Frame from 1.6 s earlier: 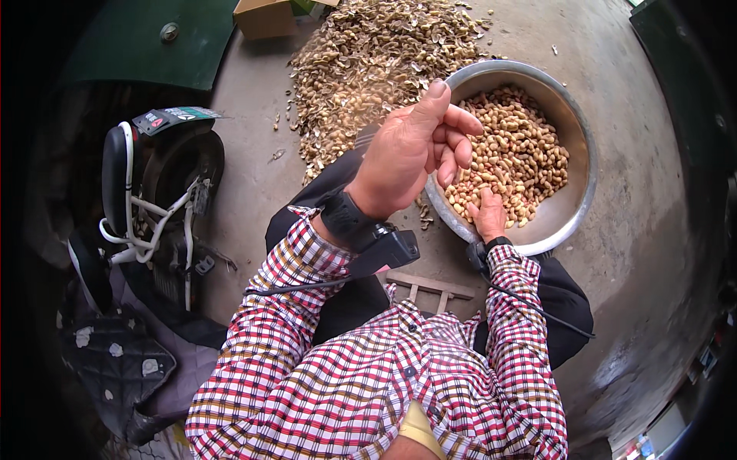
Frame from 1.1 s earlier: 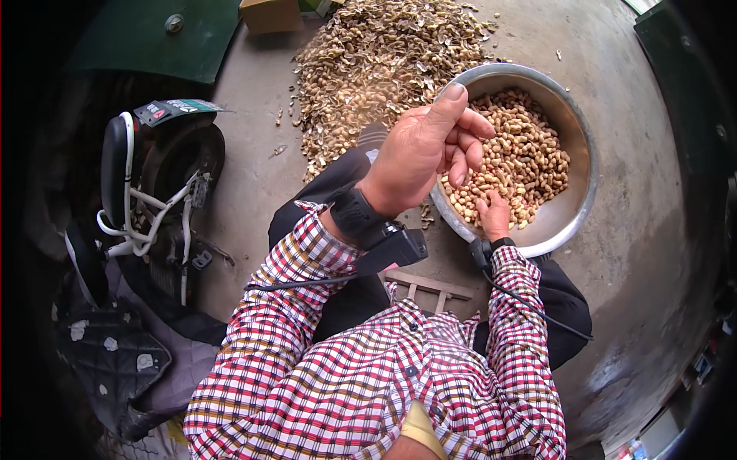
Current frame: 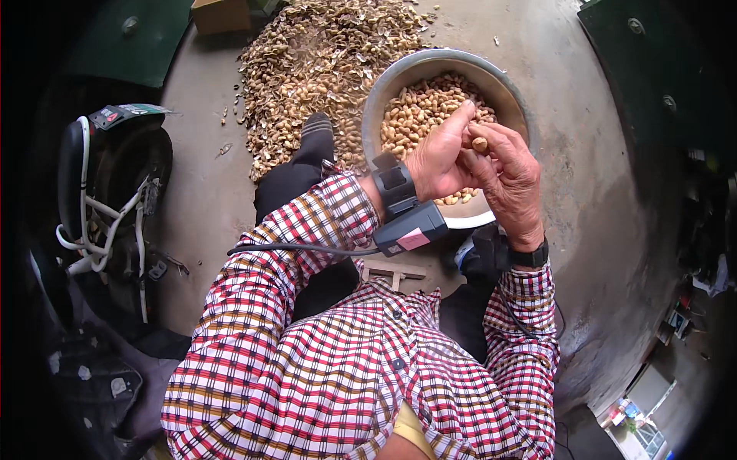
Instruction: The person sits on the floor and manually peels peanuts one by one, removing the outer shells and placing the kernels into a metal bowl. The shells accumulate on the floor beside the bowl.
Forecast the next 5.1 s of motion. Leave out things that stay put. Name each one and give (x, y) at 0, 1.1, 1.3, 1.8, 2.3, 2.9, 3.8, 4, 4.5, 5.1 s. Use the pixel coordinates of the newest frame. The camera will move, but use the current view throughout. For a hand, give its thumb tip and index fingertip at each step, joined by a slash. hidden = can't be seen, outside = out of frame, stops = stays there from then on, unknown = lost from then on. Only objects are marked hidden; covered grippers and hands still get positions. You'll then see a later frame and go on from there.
peanut pod: (479, 144) (510, 140) (504, 138) (496, 147) (490, 147) (490, 152) (493, 149) (493, 143) (492, 132) (491, 135)
left hand: (472, 109)/(510, 138) (499, 141)/(505, 152) (490, 138)/(497, 154) (494, 152)/(490, 165) (491, 148)/(493, 161) (492, 154)/(492, 157) (485, 151)/(488, 151) (497, 132)/(500, 135) (487, 130)/(484, 129) (484, 141)/(487, 138)
right hand: (474, 155)/(475, 130) (512, 146)/(494, 128) (525, 140)/(503, 126) (508, 141)/(497, 147) (504, 144)/(490, 141) (487, 165)/(471, 123) (474, 146)/(464, 120) (519, 127)/(470, 115) (505, 122)/(488, 137) (501, 129)/(490, 139)

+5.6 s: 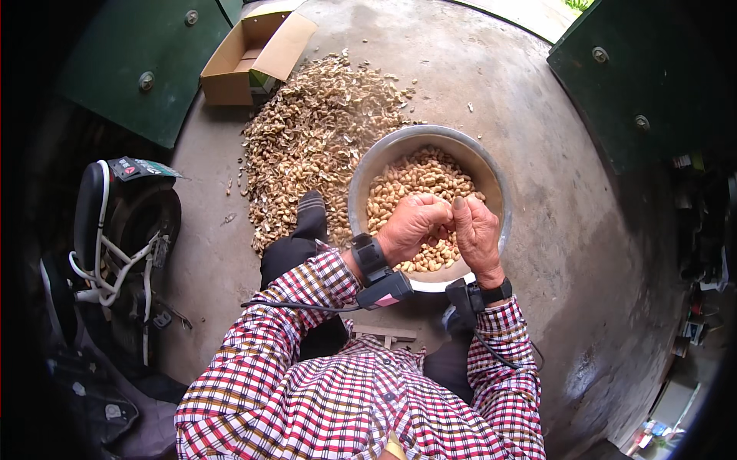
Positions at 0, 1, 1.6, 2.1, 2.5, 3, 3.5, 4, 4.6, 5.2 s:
handful of peanuts: hidden hidden hidden hidden hidden hidden (432, 213) (433, 221) (432, 210) (431, 229)
left hand: (450, 211)/(452, 209) (446, 212)/(447, 218) (452, 207)/(448, 215) (447, 214)/(448, 214) (446, 220)/(446, 219) (442, 217)/(444, 217) (435, 198)/(440, 192) (445, 201)/(442, 205) (451, 214)/(447, 220) (441, 206)/(444, 213)
right hand: (457, 202)/(458, 216) (459, 197)/(454, 218) (458, 203)/(456, 217) (454, 206)/(450, 220) (451, 211)/(449, 221) (446, 210)/(449, 216) (473, 190)/(460, 192) (465, 194)/(455, 199) (453, 196)/(451, 209) (464, 192)/(456, 208)

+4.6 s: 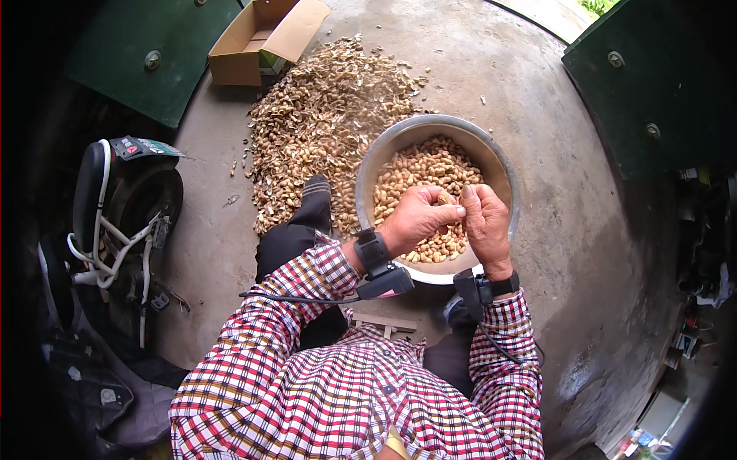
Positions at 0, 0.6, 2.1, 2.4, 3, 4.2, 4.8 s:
handful of peanuts: (444, 201) (442, 221) (439, 221) (439, 222) hidden hidden hidden
left hand: (464, 207)/(459, 212) (454, 198)/(456, 206) (456, 203)/(454, 196) (459, 205)/(455, 198) (456, 210)/(455, 208) (459, 210)/(456, 208) (457, 213)/(456, 214)
right hand: (466, 188)/(463, 202) (477, 185)/(469, 201) (477, 192)/(469, 195) (473, 193)/(467, 198) (456, 202)/(462, 216) stops

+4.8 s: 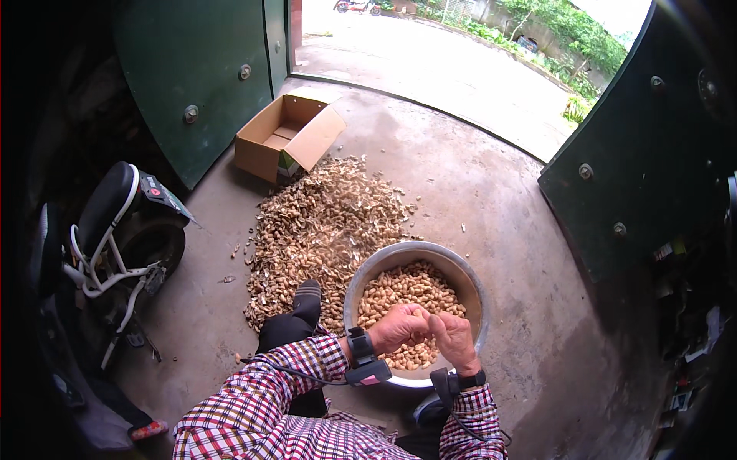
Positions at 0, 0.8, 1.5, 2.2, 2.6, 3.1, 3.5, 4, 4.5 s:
handful of peanuts: hidden hidden hidden (419, 332) (421, 330) (409, 306) (400, 285) (395, 291) (421, 319)
left hand: (430, 324)/(429, 324) (433, 325)/(431, 328) (436, 326)/(431, 329) (431, 319)/(429, 317) (428, 314)/(428, 310) (431, 314)/(432, 316) (410, 268)/(411, 268) (404, 266)/(408, 275) (428, 290)/(432, 310)
right hand: (432, 317)/(430, 327) (437, 317)/(437, 330) (440, 318)/(435, 326) (437, 311)/(437, 324) (455, 305)/(446, 321) (438, 316)/(433, 320) (415, 332)/(417, 336) (402, 325)/(399, 319) (425, 328)/(432, 312)

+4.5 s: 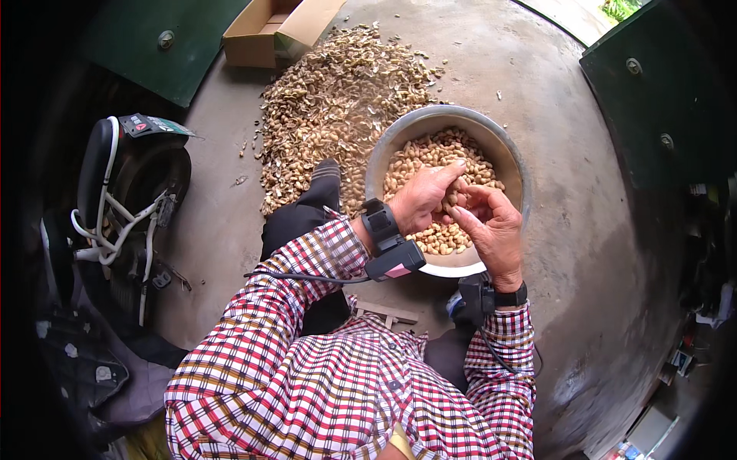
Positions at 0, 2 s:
left hand: (461, 160)/(467, 187) (471, 205)/(476, 201)
right hand: (458, 210)/(466, 189) (482, 193)/(478, 207)

